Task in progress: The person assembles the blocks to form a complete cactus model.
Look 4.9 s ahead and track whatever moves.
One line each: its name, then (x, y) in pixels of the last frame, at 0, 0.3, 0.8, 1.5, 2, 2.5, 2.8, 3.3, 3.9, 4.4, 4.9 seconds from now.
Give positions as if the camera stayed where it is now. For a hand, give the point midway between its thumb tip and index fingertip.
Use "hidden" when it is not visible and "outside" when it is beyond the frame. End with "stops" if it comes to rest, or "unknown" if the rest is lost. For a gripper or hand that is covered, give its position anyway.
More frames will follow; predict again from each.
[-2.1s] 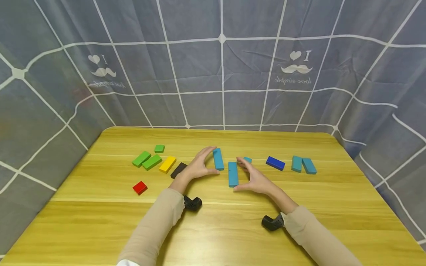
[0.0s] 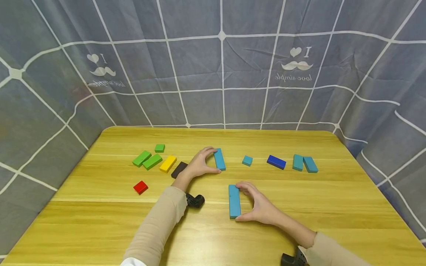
long light blue block: (234, 201) (235, 214) (233, 224) stops
long light blue block: hidden (220, 159) (220, 159) (221, 162) (230, 180) (231, 186) (231, 187) (231, 190) stops
right hand: (233, 201) (233, 214) (231, 224) stops

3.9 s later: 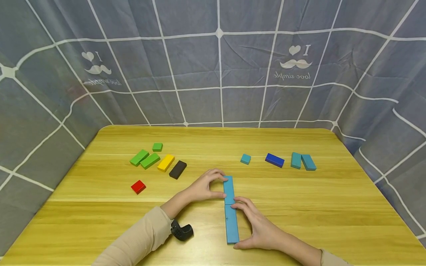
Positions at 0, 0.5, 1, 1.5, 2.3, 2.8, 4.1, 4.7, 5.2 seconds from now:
small teal square block: (246, 159) (246, 159) (246, 159) (246, 159) (246, 159) (246, 159) (228, 169) stops
left hand: (225, 189) (226, 194) (227, 202) (228, 206) stops

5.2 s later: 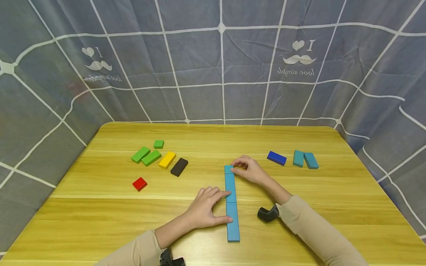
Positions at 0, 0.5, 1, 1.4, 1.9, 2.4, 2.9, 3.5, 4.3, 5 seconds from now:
dark blue block: (277, 158) (277, 158) (277, 158) (277, 158) (277, 158) (276, 156) (252, 173) (246, 182) stops
right hand: (229, 168) (233, 164) (264, 151) (280, 155) (282, 160) (281, 160) (257, 174) (251, 184) (250, 185) (295, 154)

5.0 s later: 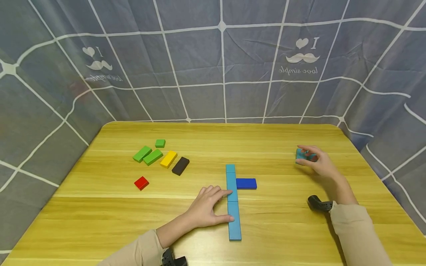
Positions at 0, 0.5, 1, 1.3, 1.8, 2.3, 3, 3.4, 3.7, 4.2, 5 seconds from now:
medium teal block: (312, 157) (312, 157) (313, 159) (313, 158) (290, 151) (258, 164) (252, 167) stops
right hand: (297, 154) (314, 156) (313, 158) (314, 157) (288, 150) (257, 163) (251, 164) (251, 166) (251, 166) (251, 167) (268, 155)

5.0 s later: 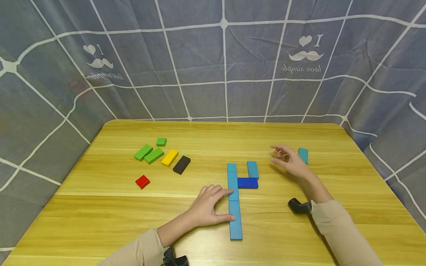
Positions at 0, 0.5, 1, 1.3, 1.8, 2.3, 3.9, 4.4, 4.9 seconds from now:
medium teal block: (304, 155) (304, 155) (303, 155) (297, 153) (265, 148) (252, 150) (249, 154) stops
right hand: (270, 154) (303, 152) (303, 155) (296, 153) (265, 147) (250, 150) (249, 152) (250, 150) (250, 156)

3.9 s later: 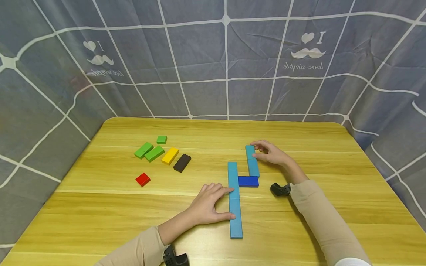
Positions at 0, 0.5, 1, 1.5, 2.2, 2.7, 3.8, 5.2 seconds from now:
dark brown block: (182, 163) (182, 163) (182, 163) (182, 163) (182, 163) (183, 163) (209, 154) (231, 153)
left hand: (233, 203) (233, 203) (233, 203) (233, 202) (185, 161) (180, 162) (207, 154) (228, 149)
right hand: (250, 150) (251, 149) (251, 155) (250, 160) stops

